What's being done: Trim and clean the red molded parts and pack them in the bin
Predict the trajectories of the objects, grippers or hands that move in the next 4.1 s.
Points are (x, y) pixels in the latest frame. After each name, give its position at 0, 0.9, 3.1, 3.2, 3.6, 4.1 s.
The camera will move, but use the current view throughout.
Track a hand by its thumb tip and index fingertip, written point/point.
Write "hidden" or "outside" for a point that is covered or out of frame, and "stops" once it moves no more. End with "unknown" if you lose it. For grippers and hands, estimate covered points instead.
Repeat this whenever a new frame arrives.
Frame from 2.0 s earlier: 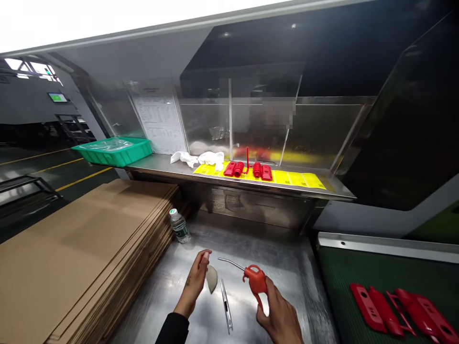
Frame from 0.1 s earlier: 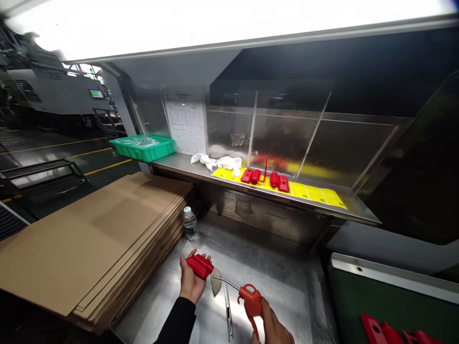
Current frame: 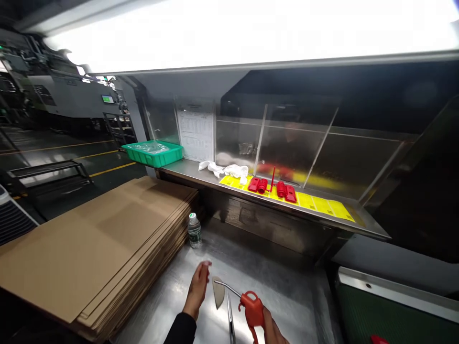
orange air blow gun: (256, 311) (265, 295) stops
red molded shell: (207, 270) outside hidden hidden hidden hidden
red molded shell with slots: hidden hidden (357, 324) (339, 315) (275, 330) (237, 312)
red plastic sprue: hidden hidden outside (374, 341) outside (275, 297)
left hand: (203, 261)/(207, 262) outside unknown

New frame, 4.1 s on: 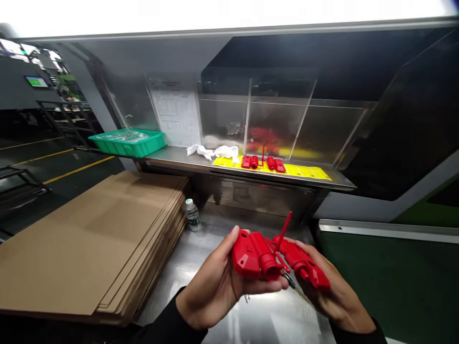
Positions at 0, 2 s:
red molded shell with slots: (255, 256) (218, 284)
red molded shell: (305, 265) (284, 307)
red plastic sprue: (281, 239) (260, 306)
left hand: (240, 229)/(274, 248) (214, 256)/(227, 257)
right hand: (299, 247)/(288, 240) (312, 322)/(282, 273)

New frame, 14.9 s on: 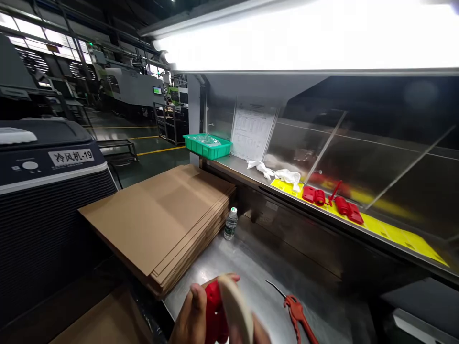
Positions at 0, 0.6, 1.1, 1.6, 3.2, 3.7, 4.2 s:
orange air blow gun: (296, 309) (296, 309) (296, 309) (307, 306) hidden hidden (293, 296)
red molded shell with slots: (214, 308) (226, 286) (246, 292) (280, 293) (257, 246) (266, 243) (266, 262)
left hand: (202, 280)/(230, 275) (212, 287)/(233, 279) (214, 260)/(240, 266) (256, 269)/(263, 272) (228, 240)/(239, 236) (241, 233)/(240, 231) (250, 235)/(257, 234)

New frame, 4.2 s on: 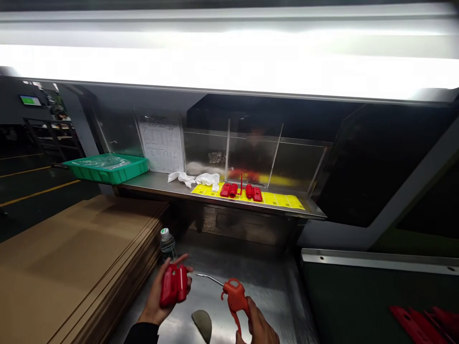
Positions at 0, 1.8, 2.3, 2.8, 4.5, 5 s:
orange air blow gun: (235, 294) hidden (253, 300) stops
red molded shell with slots: (174, 285) outside outside hidden hidden hidden
left hand: (175, 259)/(187, 253) outside unknown

